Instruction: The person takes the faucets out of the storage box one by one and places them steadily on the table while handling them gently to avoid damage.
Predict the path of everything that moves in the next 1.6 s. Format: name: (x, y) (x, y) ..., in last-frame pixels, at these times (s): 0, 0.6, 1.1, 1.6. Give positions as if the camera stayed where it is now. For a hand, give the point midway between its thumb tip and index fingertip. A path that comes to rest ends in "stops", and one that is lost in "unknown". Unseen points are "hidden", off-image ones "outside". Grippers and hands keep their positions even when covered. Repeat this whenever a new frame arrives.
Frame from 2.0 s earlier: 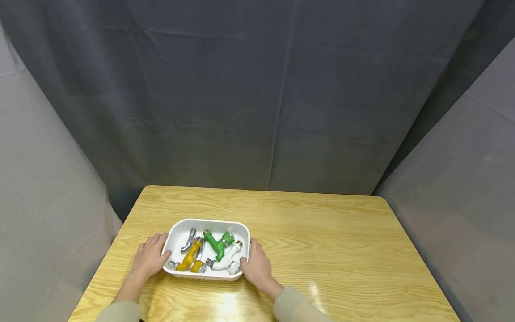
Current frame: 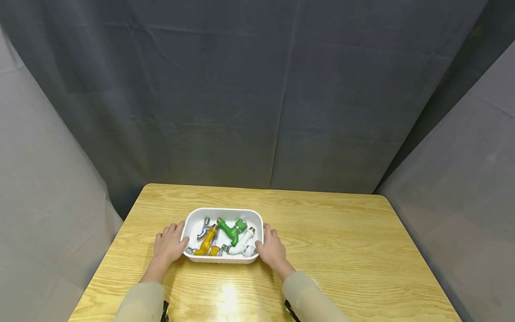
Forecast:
right hand: (268, 230) (268, 228) (258, 223) (249, 235)

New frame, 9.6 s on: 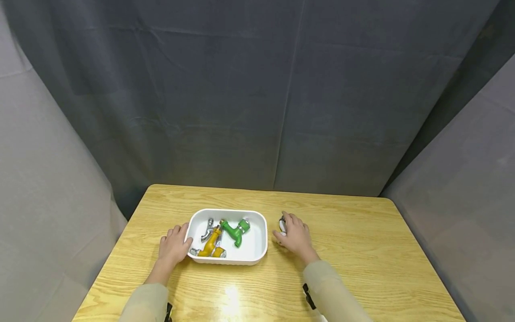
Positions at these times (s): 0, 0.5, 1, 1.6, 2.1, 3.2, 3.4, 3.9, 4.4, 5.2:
green faucet: (236, 233) (236, 233) (236, 233) (235, 232) (234, 233) (235, 234) (236, 235) (239, 232) (247, 228) (286, 216)
right hand: (285, 219) (263, 216) (247, 223) (241, 231) (242, 236) (246, 240) (246, 239) (247, 235) (255, 231) (292, 219)

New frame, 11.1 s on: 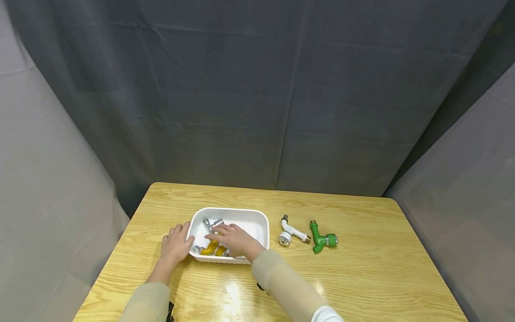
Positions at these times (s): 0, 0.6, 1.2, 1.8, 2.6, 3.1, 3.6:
yellow faucet: (212, 247) (213, 249) (214, 250) (223, 248) (232, 245) (232, 241) (235, 233)
right hand: (226, 242) (226, 241) (227, 245) (235, 245) (242, 244) (240, 242) (243, 234)

